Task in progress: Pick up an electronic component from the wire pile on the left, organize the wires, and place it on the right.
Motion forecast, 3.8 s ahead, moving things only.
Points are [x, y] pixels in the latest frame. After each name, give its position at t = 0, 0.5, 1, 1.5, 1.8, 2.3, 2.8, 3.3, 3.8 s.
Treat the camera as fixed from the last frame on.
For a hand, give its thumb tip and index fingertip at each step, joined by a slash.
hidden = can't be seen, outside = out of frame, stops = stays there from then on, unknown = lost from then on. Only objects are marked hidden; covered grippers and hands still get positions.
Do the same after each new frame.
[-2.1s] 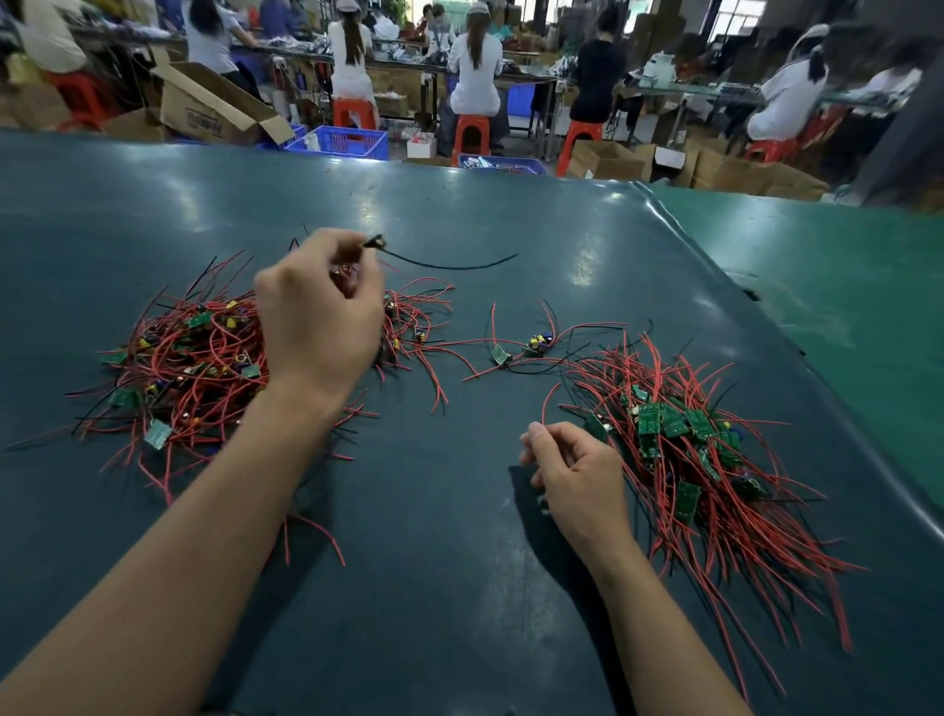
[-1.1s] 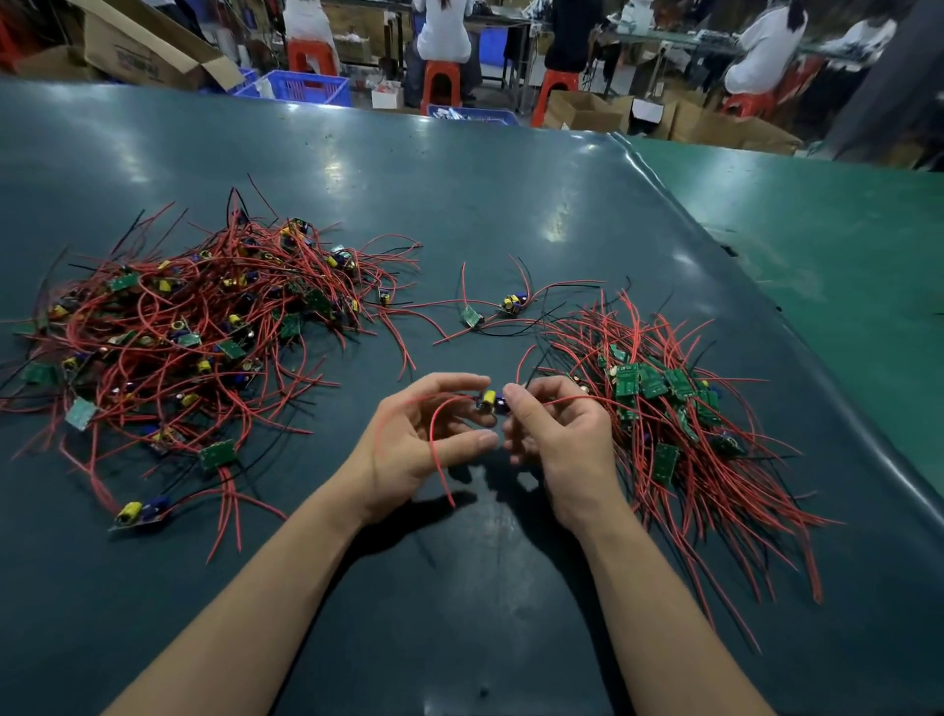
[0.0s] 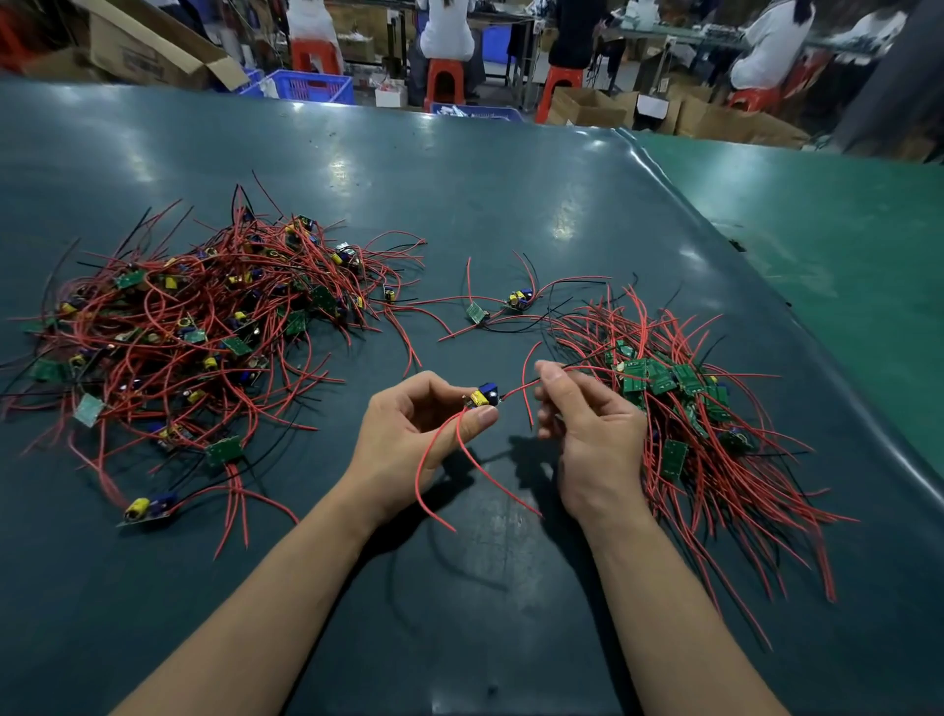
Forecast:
small green circuit board with red and black wires: [484, 396] [492, 410] [489, 411] [477, 402] [434, 362] [451, 386] [496, 441] [498, 427] [490, 458]
left hand: [493, 420]/[474, 411] [500, 434]/[483, 420] [495, 439]/[483, 420] [479, 428]/[467, 406] [445, 376]/[430, 374] [450, 362]/[466, 386] [511, 425]/[510, 448] [527, 430]/[517, 439] [520, 418]/[515, 444]
right hand: [542, 367]/[536, 374] [576, 374]/[579, 342] [596, 381]/[588, 360] [614, 371]/[608, 360] [610, 366]/[630, 341] [517, 382]/[503, 368] [517, 388]/[498, 409] [505, 385]/[488, 391] [512, 380]/[496, 370]

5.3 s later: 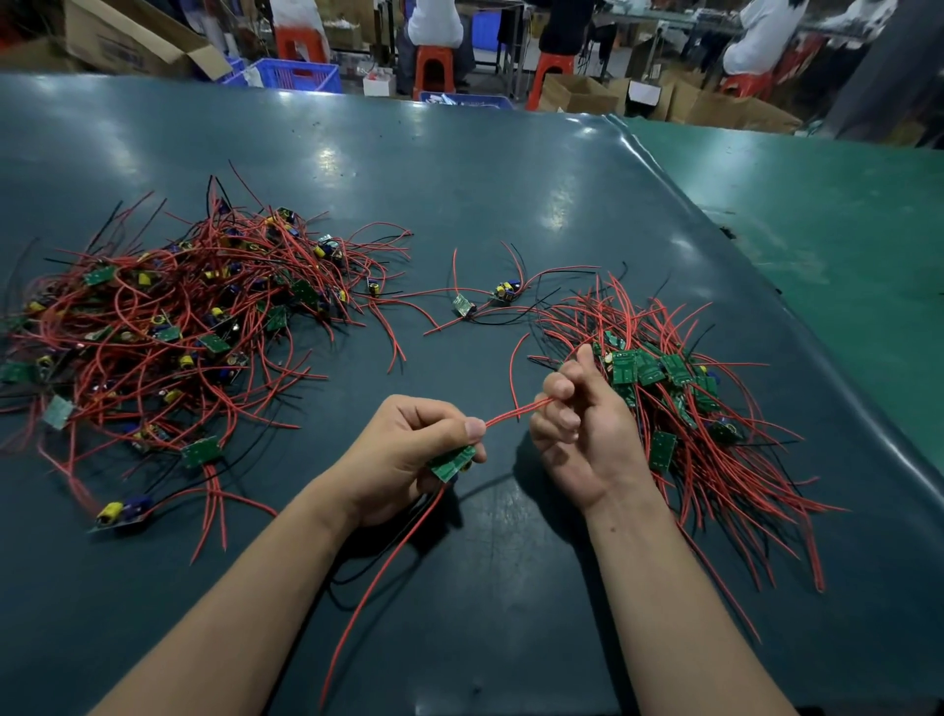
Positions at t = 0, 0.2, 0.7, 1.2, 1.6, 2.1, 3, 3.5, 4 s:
small green circuit board with red and black wires: [453, 462] [452, 465] [449, 450] [451, 460] [438, 413] [479, 413] [645, 367] stops
left hand: [483, 426]/[480, 460] [481, 430]/[479, 464] [484, 420]/[470, 445] [476, 426]/[473, 459] [457, 382]/[463, 414] [431, 368]/[451, 371] [383, 352]/[387, 372] [338, 374]/[340, 362] [304, 383]/[305, 351]
right hand: [576, 347]/[571, 375] [571, 348]/[582, 389] [508, 375]/[483, 377] [542, 367]/[525, 353] [575, 344]/[544, 357] [474, 393]/[458, 419] [531, 366]/[514, 371] [514, 376]/[498, 382] [508, 380]/[492, 388]

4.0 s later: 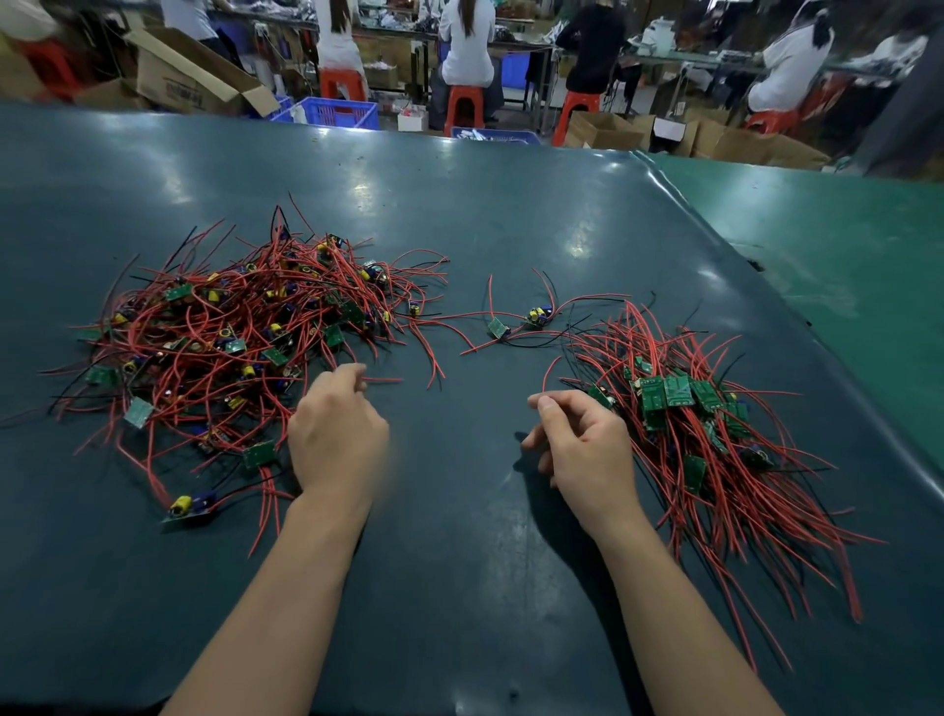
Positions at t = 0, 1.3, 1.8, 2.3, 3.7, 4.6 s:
small green circuit board with red and black wires: hidden [502, 405] [434, 358] [508, 409] [503, 417] [504, 423]
left hand: [352, 395]/[353, 365] [487, 381]/[495, 435] [432, 363]/[441, 356] [516, 422]/[513, 405] [512, 434]/[506, 419] [510, 440]/[504, 424]
right hand: [543, 399]/[528, 406] [546, 392]/[537, 389] [553, 385]/[558, 379] [528, 396]/[518, 396] [574, 388]/[563, 377] [592, 392]/[591, 371]

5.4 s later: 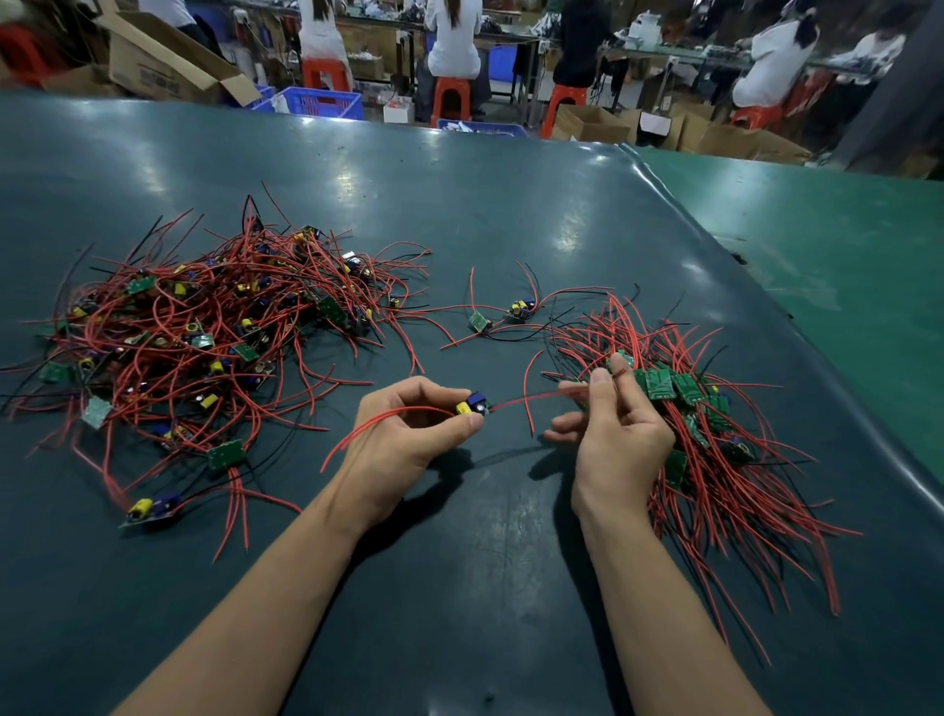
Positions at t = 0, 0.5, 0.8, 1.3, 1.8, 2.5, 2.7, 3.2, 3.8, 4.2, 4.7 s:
small green circuit board with red and black wires: [472, 404] [469, 403] [430, 370] [348, 345] [462, 449] [462, 462] [460, 470] [462, 481] [455, 427] [521, 384] [564, 385]
left hand: [481, 422]/[473, 405] [483, 428]/[468, 405] [443, 384]/[427, 352] [332, 332]/[342, 336] [494, 419]/[496, 434] [490, 434]/[490, 467] [487, 441]/[485, 475] [489, 446]/[488, 485] [461, 389]/[484, 413] [405, 355]/[428, 363] [395, 360]/[415, 369]
right hand: [595, 369]/[605, 351] [565, 368]/[553, 377] [584, 366]/[565, 372] [532, 373]/[519, 435] [487, 401]/[473, 411] [561, 368]/[546, 388] [551, 368]/[532, 386] [546, 381]/[544, 372] [522, 379]/[504, 402] [512, 385]/[515, 403] [629, 370]/[614, 358]

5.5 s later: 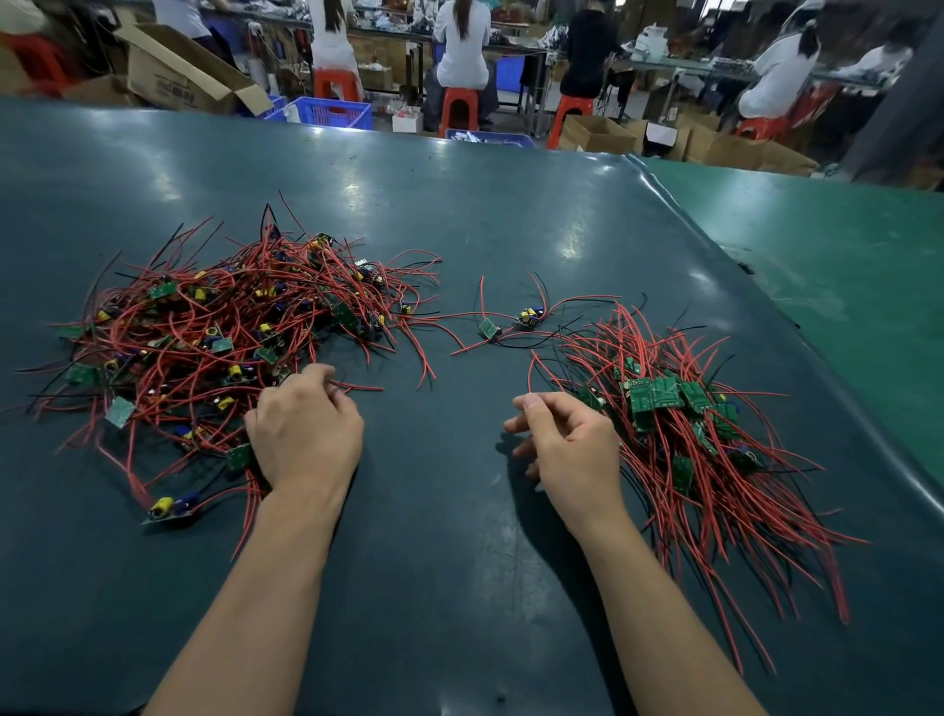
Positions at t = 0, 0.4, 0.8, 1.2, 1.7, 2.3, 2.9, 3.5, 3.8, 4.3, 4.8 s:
small green circuit board with red and black wires: hidden hidden hidden [495, 408] [542, 371] [466, 379] [488, 408] [489, 418] [488, 419] [492, 422] [488, 428]
left hand: [331, 387]/[324, 366] [435, 387]/[443, 373] [502, 429]/[505, 404] [484, 423]/[480, 412] [427, 380]/[397, 343] [478, 393]/[476, 387] [496, 413]/[477, 437] [498, 419]/[480, 445] [502, 424]/[480, 448] [503, 427]/[481, 451] [495, 428]/[473, 452]
right hand: [527, 399]/[514, 413] [502, 413]/[496, 407] [489, 428]/[479, 421] [567, 378]/[549, 388] [625, 372]/[602, 375] [510, 397]/[525, 396] [508, 389]/[505, 388] [511, 397]/[492, 389] [533, 386]/[526, 387] [561, 380]/[550, 389] [584, 380]/[584, 361]

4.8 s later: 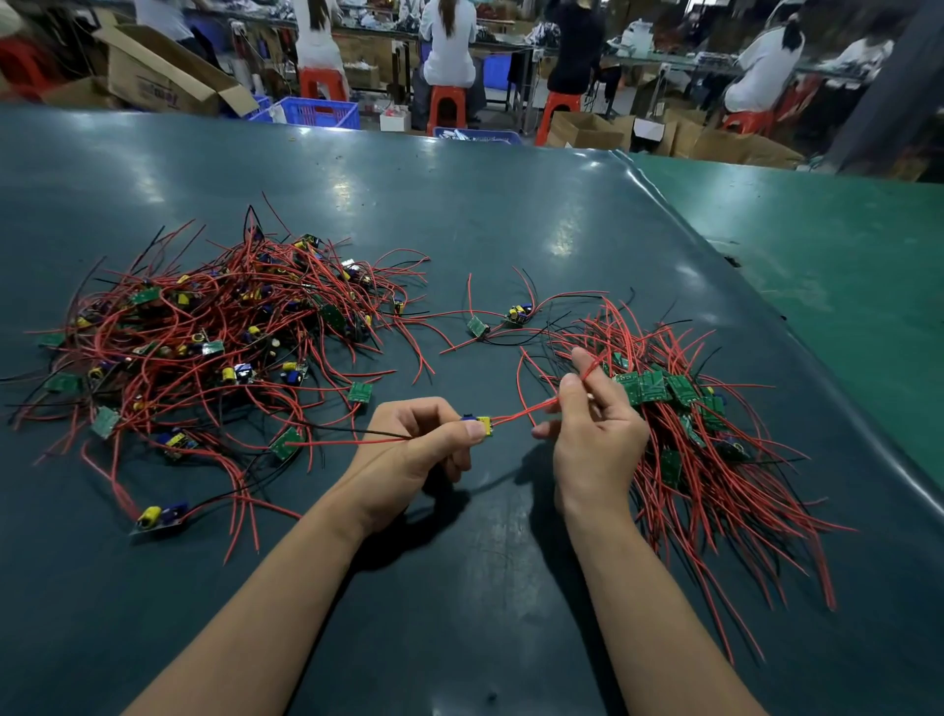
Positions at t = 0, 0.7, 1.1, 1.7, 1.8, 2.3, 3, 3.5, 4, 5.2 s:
small green circuit board with red and black wires: [476, 425] [400, 383] [486, 413] [485, 420] [485, 428] [482, 427] [488, 426] [485, 421] [484, 429] [498, 442]
left hand: [482, 426]/[460, 450] [403, 368]/[412, 380] [471, 417]/[476, 424] [494, 432]/[472, 441] [488, 438]/[469, 448] [487, 435]/[461, 449] [491, 439]/[472, 446] [489, 431]/[470, 448] [487, 442]/[459, 457] [496, 452]/[509, 440]
right hand: [572, 375]/[571, 356] [567, 374]/[563, 362] [505, 384]/[470, 396] [497, 398]/[475, 402] [512, 393]/[490, 394] [522, 385]/[514, 371] [497, 400]/[498, 423] [517, 384]/[507, 387] [520, 382]/[512, 383] [503, 417]/[510, 465]

